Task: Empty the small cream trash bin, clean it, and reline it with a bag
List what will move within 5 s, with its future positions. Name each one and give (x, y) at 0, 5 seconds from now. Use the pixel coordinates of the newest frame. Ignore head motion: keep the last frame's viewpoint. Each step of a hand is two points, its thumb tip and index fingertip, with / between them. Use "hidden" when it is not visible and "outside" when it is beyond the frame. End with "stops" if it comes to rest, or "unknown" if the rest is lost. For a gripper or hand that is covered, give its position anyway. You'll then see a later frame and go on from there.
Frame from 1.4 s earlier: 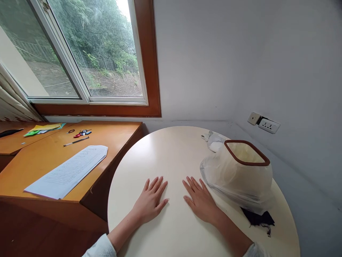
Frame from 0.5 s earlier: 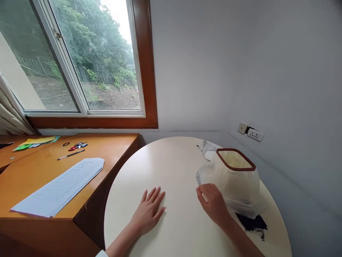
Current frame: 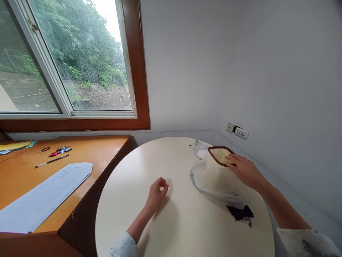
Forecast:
small cream trash bin: (220, 170) (176, 185)
brown bin rim ring: (222, 156) (181, 161)
white plastic bin liner: (219, 178) (175, 193)
left hand: (168, 185)/(166, 188) (178, 197)/(159, 170)
right hand: (229, 163)/(226, 159) (181, 181)/(180, 182)

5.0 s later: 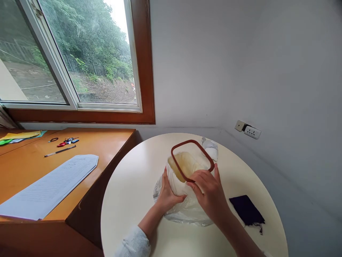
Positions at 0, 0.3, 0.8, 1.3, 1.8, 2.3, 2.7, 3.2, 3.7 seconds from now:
brown bin rim ring: (192, 161) (223, 157) (226, 177) stops
white plastic bin liner: (181, 191) (184, 190) (185, 188) (186, 188) (186, 189) (182, 190) (182, 189) (184, 178) (186, 162)
left hand: (184, 196)/(165, 167) (184, 194)/(165, 166) (183, 192)/(164, 165) (184, 191)/(166, 165) (184, 192)/(167, 164) (159, 171)/(154, 166) (156, 180)/(156, 179) (151, 168)/(150, 170) (149, 145)/(148, 145)
right hand: (190, 182)/(190, 182) (215, 170)/(217, 171) (219, 183)/(220, 186) (218, 182)/(216, 181) (209, 186)/(207, 179) (209, 189)/(209, 181) (210, 190)/(210, 193) (221, 173)/(219, 175) (228, 154)/(227, 156)

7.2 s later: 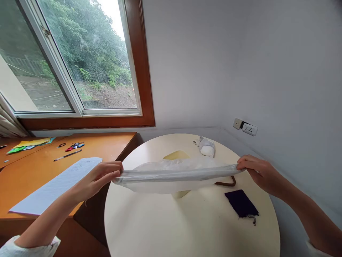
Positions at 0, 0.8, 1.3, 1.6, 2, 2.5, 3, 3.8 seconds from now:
white plastic bin liner: (176, 176) (178, 176) (182, 179) (185, 185) (181, 188) (175, 186) (175, 188) (178, 172)
left hand: (120, 173)/(112, 183) (128, 167)/(127, 164) (148, 185)/(144, 192) (163, 194)/(156, 205) (189, 235)/(171, 182) (176, 185)/(175, 184) (178, 183)/(172, 186) (161, 194)/(155, 202)
right hand: (245, 166)/(240, 173) (226, 179)/(237, 179) (227, 177)/(235, 185) (212, 187)/(227, 195) (181, 204)/(187, 205) (186, 193)/(174, 196) (188, 180)/(175, 186) (182, 148)/(187, 153)

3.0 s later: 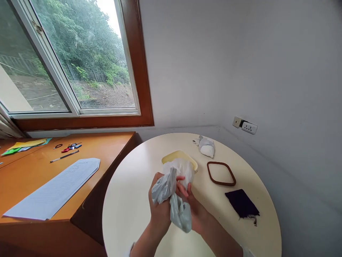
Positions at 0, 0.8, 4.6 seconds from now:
white plastic bin liner: (174, 192) (178, 175) (147, 205)
left hand: (177, 187)/(171, 190) (160, 199)/(154, 207) (137, 149)/(137, 149)
right hand: (188, 182)/(175, 188) (181, 149)/(187, 154) (142, 183)/(141, 181)

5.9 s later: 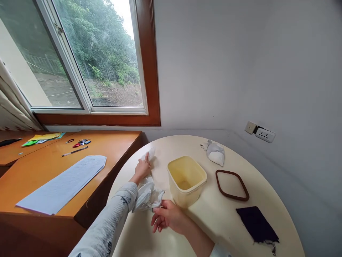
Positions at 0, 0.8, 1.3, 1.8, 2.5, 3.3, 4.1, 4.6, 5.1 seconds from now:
white plastic bin liner: (146, 188) (145, 185) (138, 188) stops
small knotted white plastic bag: (215, 153) (215, 153) (215, 153) (215, 153) (215, 153) (215, 153) (211, 150) (214, 147) (221, 164)
left hand: (151, 163)/(147, 154) (157, 173)/(157, 161) (146, 212)/(155, 198) (179, 197)/(160, 165) (185, 198)/(169, 172) (179, 193)/(166, 171) unknown
right hand: (154, 208)/(153, 209) (154, 227)/(160, 220) (164, 236)/(171, 226) (177, 252)/(183, 246) (203, 189)/(201, 178) (210, 178)/(207, 169) (209, 158)/(215, 147) (213, 152)/(221, 144) (220, 172)/(234, 165)

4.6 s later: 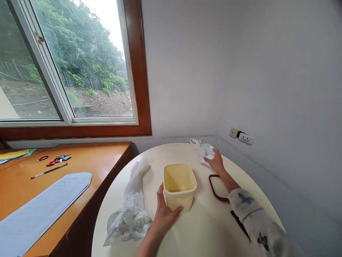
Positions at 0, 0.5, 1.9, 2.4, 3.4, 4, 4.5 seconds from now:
small cream trash bin: hidden (183, 185) (180, 161) stops
small knotted white plastic bag: (206, 153) (215, 169) (200, 200) (186, 197) (188, 194) stops
right hand: (206, 158)/(212, 150) (214, 177)/(226, 169) (200, 225)/(208, 194) (197, 176)/(194, 167) (190, 170)/(188, 170) (192, 171)/(187, 167) (191, 172)/(193, 180)

